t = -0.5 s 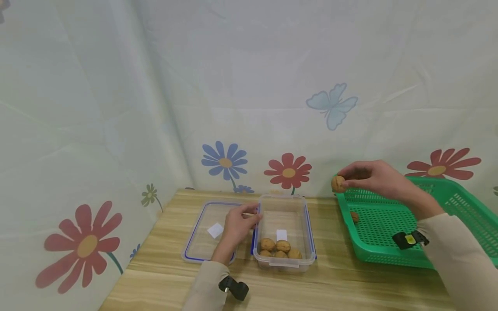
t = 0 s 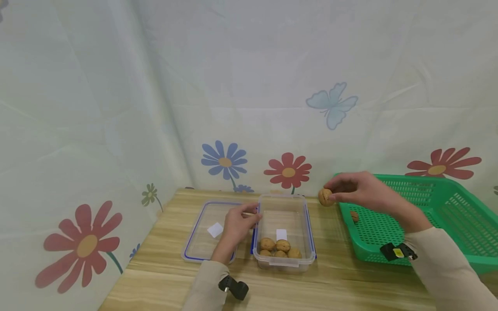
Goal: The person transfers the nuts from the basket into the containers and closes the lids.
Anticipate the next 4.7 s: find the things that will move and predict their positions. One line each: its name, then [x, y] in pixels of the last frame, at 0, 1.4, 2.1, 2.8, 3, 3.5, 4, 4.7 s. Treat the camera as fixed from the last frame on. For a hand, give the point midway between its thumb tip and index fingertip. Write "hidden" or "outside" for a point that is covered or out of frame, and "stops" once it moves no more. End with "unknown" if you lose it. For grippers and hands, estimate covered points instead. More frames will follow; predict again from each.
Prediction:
brown walnut: [325, 197] [300, 229] [296, 238] [296, 241] [296, 241] [297, 245] stops
right hand: [320, 193] [295, 224] [290, 233] [288, 237] [288, 236] [289, 234] [291, 229] [328, 197]

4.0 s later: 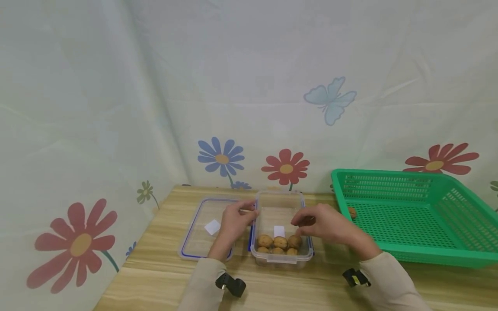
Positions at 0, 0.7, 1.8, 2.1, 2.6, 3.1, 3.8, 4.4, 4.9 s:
brown walnut: [352, 213] [352, 213] [352, 213] [352, 213] [352, 213] [353, 212] [353, 211] [353, 198] [349, 187]
right hand: [289, 227] [326, 194] [344, 182] [346, 187] [348, 200] [344, 208] [344, 208] [347, 195] [343, 185]

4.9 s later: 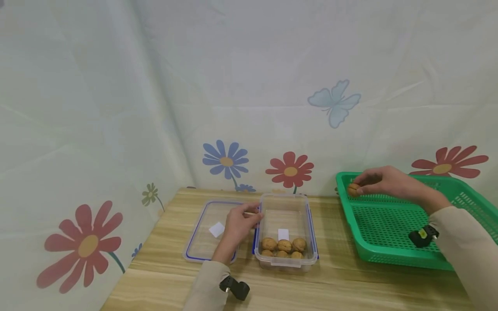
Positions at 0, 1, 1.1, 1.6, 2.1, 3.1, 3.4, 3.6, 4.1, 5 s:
brown walnut: [354, 190] [320, 196] [317, 198] [298, 206] [282, 205] [274, 221] [271, 224] [270, 226] [268, 230] [267, 231]
right hand: [348, 187] [318, 194] [314, 196] [296, 204] [281, 204] [269, 218] [267, 221] [265, 222] [263, 226] [262, 227]

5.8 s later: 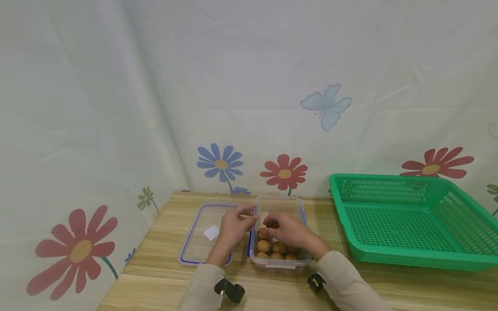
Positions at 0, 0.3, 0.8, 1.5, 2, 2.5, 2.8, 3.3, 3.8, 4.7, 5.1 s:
clear plastic lid with blue seal: [211, 234] [211, 234] [211, 234] [211, 234] [211, 234] [210, 234] [206, 235] [201, 233] [201, 228] [216, 211] [231, 206]
left hand: [252, 209] [250, 206] [232, 197] [201, 204] [189, 213] [188, 225] [183, 226] [178, 223] [178, 218] [189, 202] [204, 197]
right hand: [258, 226] [255, 216] [239, 210] [222, 213] [223, 225] [223, 227] [223, 231] [221, 230] [221, 223] [238, 203] [254, 199]

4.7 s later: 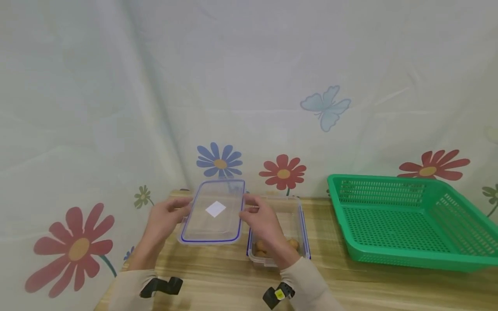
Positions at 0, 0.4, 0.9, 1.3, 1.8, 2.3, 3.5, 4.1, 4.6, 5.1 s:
clear plastic lid with blue seal: [215, 210] [230, 205] [251, 202] [261, 201] [269, 198] [274, 194] [277, 190] [277, 198] [277, 209] [278, 218]
left hand: [189, 201] [203, 196] [223, 193] [230, 190] [238, 191] [242, 191] [246, 189] [247, 187] [250, 198] [252, 206]
right hand: [237, 203] [253, 198] [273, 196] [284, 195] [295, 190] [297, 191] [298, 190] [296, 188] [295, 197] [294, 205]

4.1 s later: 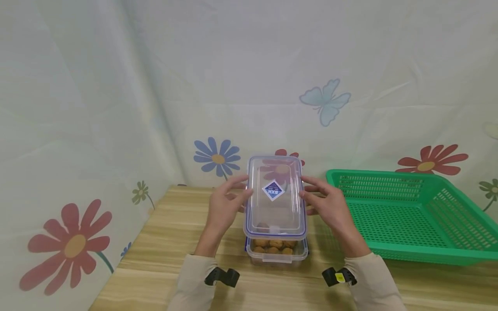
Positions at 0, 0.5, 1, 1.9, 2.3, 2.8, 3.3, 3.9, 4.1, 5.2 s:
clear plastic lid with blue seal: [275, 194] [275, 205] [276, 214] [276, 219] stops
left hand: [245, 183] [248, 193] [250, 202] [250, 208] stops
right hand: [295, 184] [293, 192] [292, 201] [291, 208] stops

